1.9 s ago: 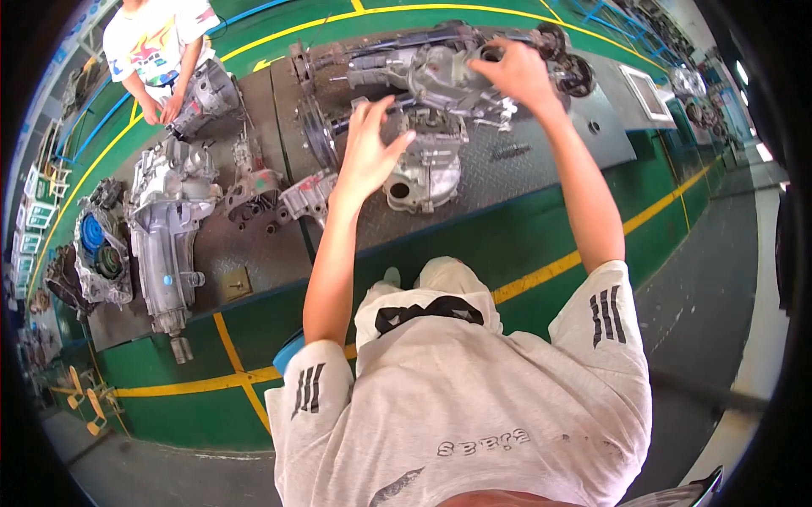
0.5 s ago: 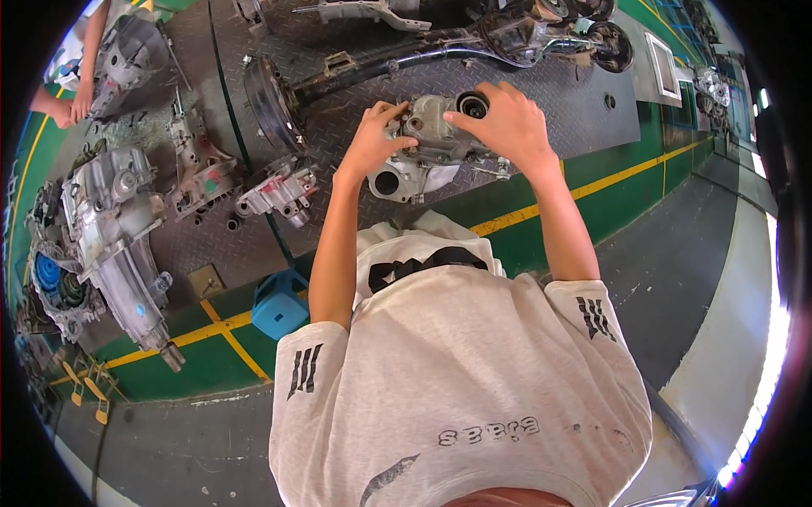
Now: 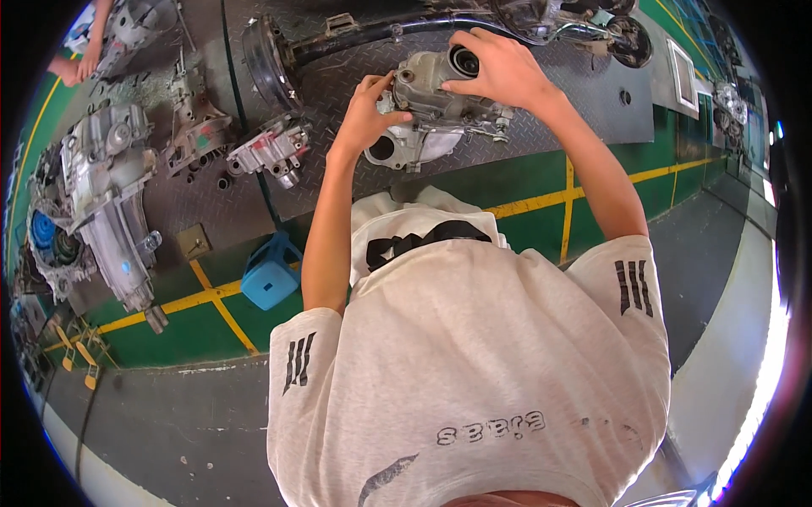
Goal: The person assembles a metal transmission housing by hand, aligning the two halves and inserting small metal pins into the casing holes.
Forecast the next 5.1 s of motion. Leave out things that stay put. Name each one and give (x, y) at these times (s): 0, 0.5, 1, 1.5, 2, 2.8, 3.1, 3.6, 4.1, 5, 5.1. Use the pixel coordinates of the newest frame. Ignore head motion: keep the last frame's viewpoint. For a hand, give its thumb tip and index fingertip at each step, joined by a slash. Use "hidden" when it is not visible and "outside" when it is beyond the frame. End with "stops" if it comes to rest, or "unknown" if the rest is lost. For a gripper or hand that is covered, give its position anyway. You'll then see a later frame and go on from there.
silver upper transmission housing half with round seal: (439, 89) (472, 60) (541, 37) (502, 30) (493, 57) (452, 70) (450, 68) (441, 78) (445, 77) (425, 94) (425, 94)
left hand: (411, 118)/(396, 74) (409, 76)/(378, 46) (530, 101)/(510, 96) (456, 45)/(455, 48) (427, 16)/(420, 38) (401, 31)/(391, 47) (404, 33)/(392, 51) (397, 42)/(391, 52) (394, 42)/(394, 49) (459, 193)/(459, 149) (462, 192)/(468, 149)
right hand: (452, 81)/(460, 42) (510, 58)/(526, 16) (594, 10)/(600, 2) (555, 28)/outside (507, 60)/(529, 15) (449, 72)/(477, 33) (448, 72)/(477, 37) (442, 93)/(473, 56) (402, 71)/(400, 22) (468, 202)/(465, 179) (472, 200)/(469, 179)

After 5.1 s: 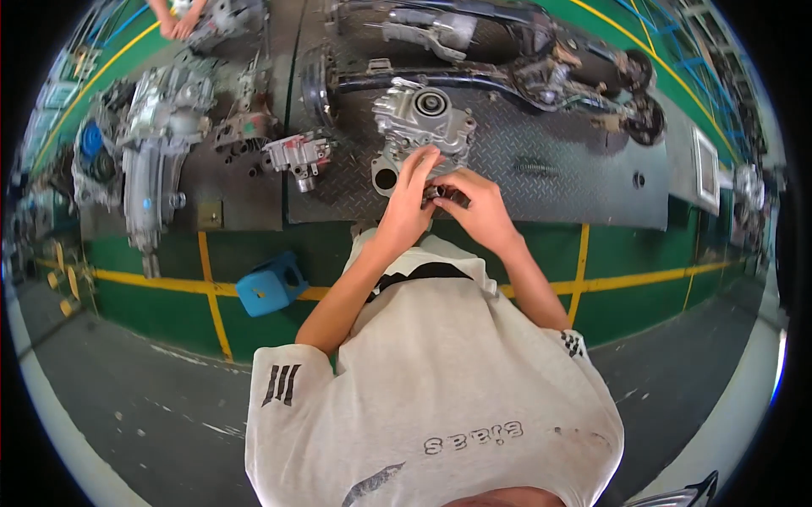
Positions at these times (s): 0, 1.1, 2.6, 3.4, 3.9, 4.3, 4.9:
small metal socket: (444, 191) (472, 148) (473, 154) (473, 163) (467, 163) (475, 163) (477, 166)
small dark metal pins: (429, 193) (455, 193) (464, 184) hidden hidden hidden hidden
left hand: (436, 201)/(438, 153) (457, 176)/(466, 177) (468, 171)/(474, 172) (467, 173)/(473, 174) (468, 174)/(473, 175) (469, 176)/(474, 177) (317, 235)/(327, 232)
right hand: (440, 203)/(439, 183) (458, 149)/(487, 161) (470, 173)/(477, 164) (474, 173)/(481, 163) (463, 169)/(476, 164) (464, 172)/(484, 166) (474, 175)/(482, 164)

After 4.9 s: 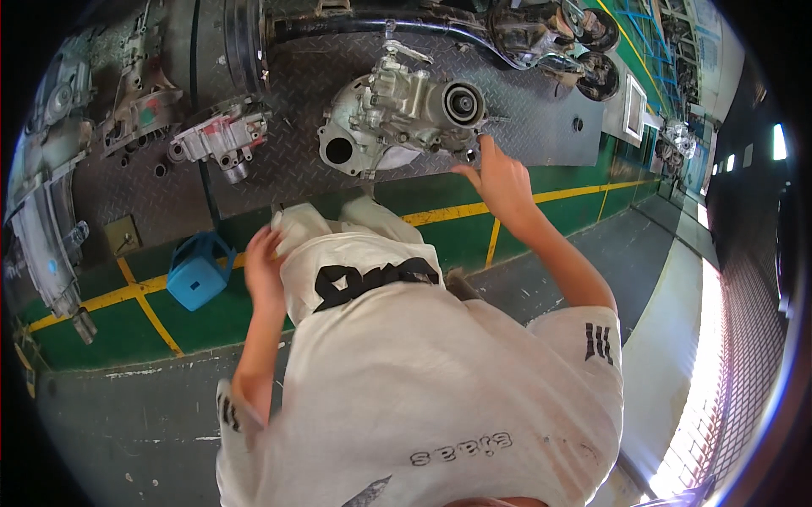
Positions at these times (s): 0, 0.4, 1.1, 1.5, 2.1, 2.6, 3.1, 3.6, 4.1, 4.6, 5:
small metal socket: (472, 155) (468, 154) (473, 152) (476, 154) (474, 153) (476, 153) (479, 155) (478, 153) (505, 139) (498, 129) (498, 128)
left hand: (271, 243)/(277, 230) (292, 333)/(298, 331) (277, 318)/(283, 312) (413, 191)/(426, 187) (464, 155)/(467, 157) (467, 157)/(467, 155) (469, 154)/(469, 149) (468, 155)/(467, 150) (464, 155)/(467, 147) (461, 156)/(465, 148) (457, 151)/(466, 149)
right hand: (468, 164)/(479, 153) (465, 164)/(477, 156) (469, 160)/(484, 157) (466, 157)/(487, 153) (475, 160)/(488, 149) (476, 161)/(491, 154) (470, 155)/(488, 150) (470, 158)/(489, 156) (507, 147)/(504, 131) (496, 143)/(508, 136) (488, 139)/(505, 125)

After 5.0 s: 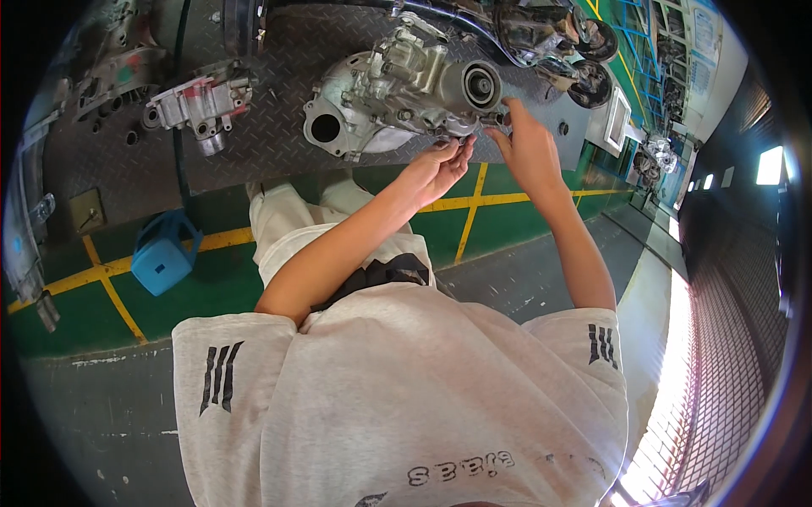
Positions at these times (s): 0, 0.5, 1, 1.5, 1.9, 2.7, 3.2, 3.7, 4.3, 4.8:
small metal socket: (502, 119) (499, 119) (491, 121) (497, 119) (490, 124) (485, 112) hidden hidden (482, 111) (484, 113)
left hand: (454, 138)/(463, 138) (454, 143)/(461, 138) (453, 141)/(457, 136) (454, 142)/(460, 139) (453, 142)/(459, 140) (443, 130)/(452, 123) (442, 122)/(451, 118) (437, 129)/(447, 122) (440, 131)/(452, 132) (440, 131)/(450, 129)
right hand: (491, 129)/(510, 116) (496, 128)/(509, 123) (492, 127)/(510, 122) (492, 123)/(506, 114) (494, 131)/(506, 116) (486, 116)/(496, 106) (481, 109)/(491, 97) (475, 112)/(494, 100) (490, 123)/(494, 109) (477, 123)/(488, 112)

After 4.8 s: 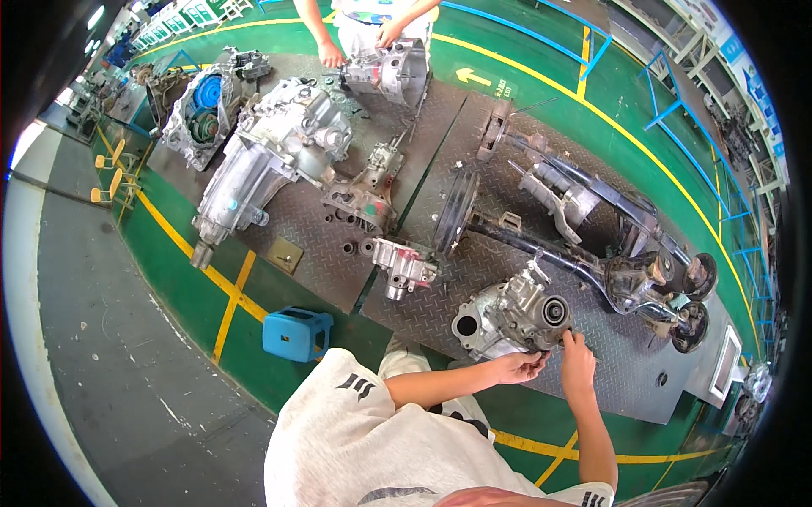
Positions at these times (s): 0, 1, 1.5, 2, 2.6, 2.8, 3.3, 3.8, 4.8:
small dark metal pins: hidden (530, 359) (531, 357) (533, 356) hidden hidden hidden hidden (554, 346)
left hand: (540, 353)/(548, 354) (538, 359)/(543, 358) (538, 357)/(544, 356) (536, 356)/(542, 357) (525, 364)/(529, 365) (510, 370)/(514, 368) (498, 347)/(498, 339) (532, 338)/(524, 335) (554, 349)/(564, 342)

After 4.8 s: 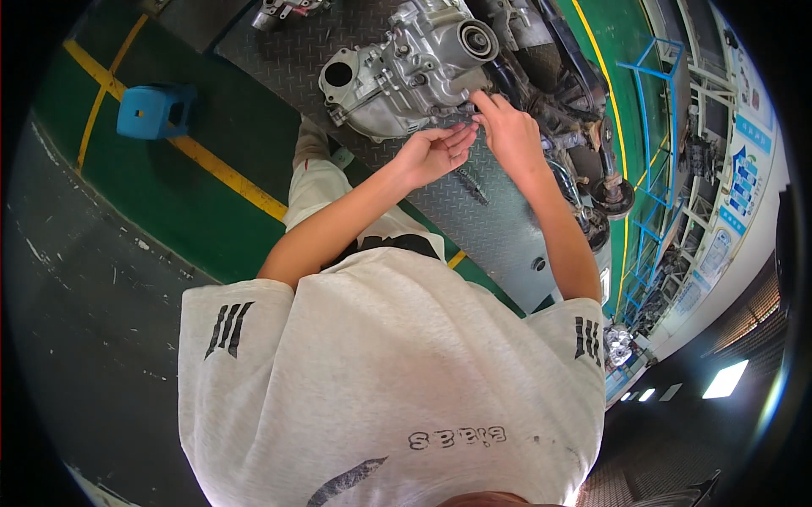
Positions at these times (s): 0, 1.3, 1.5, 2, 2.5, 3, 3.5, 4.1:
small metal socket: (472, 110) (387, 189) (379, 169) (406, 151) (496, 79) (475, 83) (473, 88) (471, 92)
left hand: (449, 130)/(464, 127) (348, 183)/(346, 189) (336, 171)/(334, 175) (401, 153)/(409, 142) (453, 113)/(459, 106) (456, 117)/(462, 109) stops
right hand: (474, 115)/(480, 102) (423, 200)/(412, 208) (383, 165)/(397, 173) (407, 151)/(416, 152) (504, 94)/(512, 79) (494, 94)/(491, 76) (488, 79)/(498, 80) (484, 84)/(496, 79)

